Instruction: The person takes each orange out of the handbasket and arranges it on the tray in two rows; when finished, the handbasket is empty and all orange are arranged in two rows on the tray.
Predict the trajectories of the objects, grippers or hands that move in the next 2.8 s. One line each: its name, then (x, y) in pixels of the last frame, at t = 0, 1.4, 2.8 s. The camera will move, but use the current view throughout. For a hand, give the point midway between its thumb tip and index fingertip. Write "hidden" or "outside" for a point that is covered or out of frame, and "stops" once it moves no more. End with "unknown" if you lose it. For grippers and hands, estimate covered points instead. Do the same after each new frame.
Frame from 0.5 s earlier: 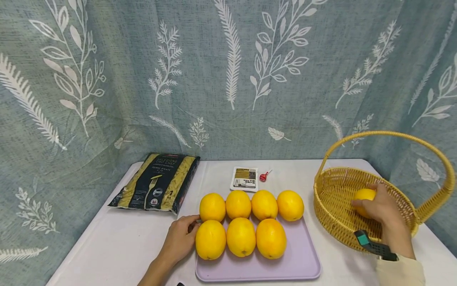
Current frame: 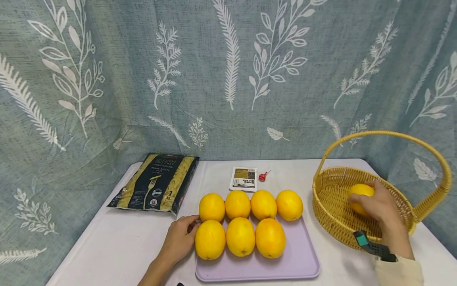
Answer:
orange: (362, 199) (325, 197) hidden
right hand: (347, 189) (307, 189) unknown

